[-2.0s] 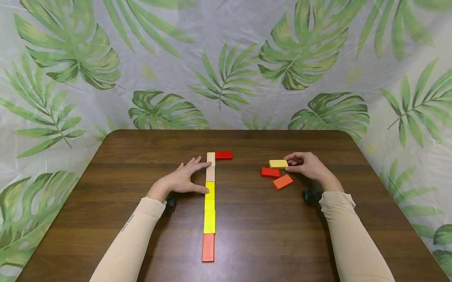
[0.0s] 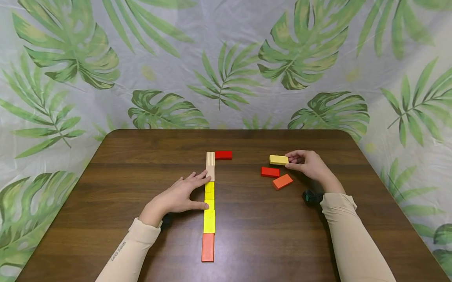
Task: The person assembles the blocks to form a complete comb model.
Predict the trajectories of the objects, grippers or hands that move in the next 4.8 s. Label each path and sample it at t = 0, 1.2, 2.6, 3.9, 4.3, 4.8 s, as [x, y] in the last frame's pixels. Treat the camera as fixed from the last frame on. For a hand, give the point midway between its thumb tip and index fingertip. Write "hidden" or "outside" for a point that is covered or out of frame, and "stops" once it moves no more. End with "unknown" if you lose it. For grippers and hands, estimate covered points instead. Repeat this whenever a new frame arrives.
pale yellow block: [279, 160] [257, 161] [227, 167] [223, 167] stops
right hand: [289, 161] [268, 162] [238, 168] [234, 168] [235, 168] [238, 167]

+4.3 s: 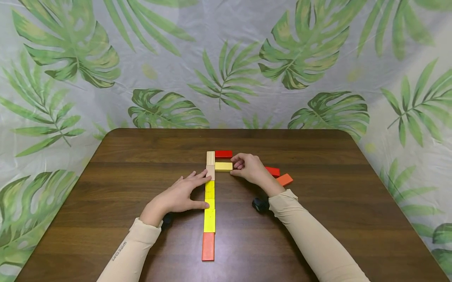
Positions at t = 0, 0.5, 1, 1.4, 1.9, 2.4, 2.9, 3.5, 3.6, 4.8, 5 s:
red block: [272, 172] [272, 172] [272, 172] [272, 172] [272, 172] [270, 170] [271, 170] [271, 169] [270, 169] [247, 177] [243, 181]
left hand: [215, 190] [214, 191] [215, 198] [215, 203] unknown
right hand: [235, 167] [238, 167] [241, 167] [254, 166] [272, 169] [276, 169] [278, 169] [278, 169] [277, 169] [256, 179] [251, 182]

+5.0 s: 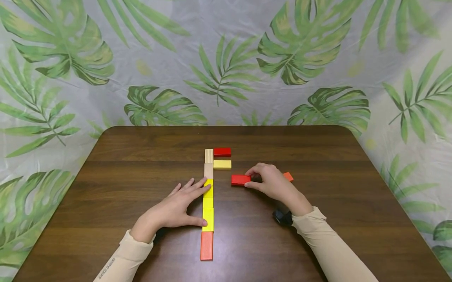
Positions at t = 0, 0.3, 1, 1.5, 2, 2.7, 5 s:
red block: [241, 180] [236, 182] [223, 180] stops
orange block: [287, 176] [287, 176] [287, 176] [287, 176] [287, 176] [287, 176] [268, 182]
right hand: [250, 181] [245, 183] [232, 181] [231, 181] [243, 178] [275, 171] [278, 184]

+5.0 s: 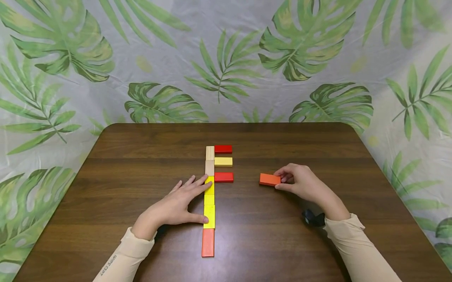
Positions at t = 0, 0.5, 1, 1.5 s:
orange block: [270, 179] [254, 188] [239, 190] hidden
right hand: [279, 182] [264, 189] [249, 191] unknown

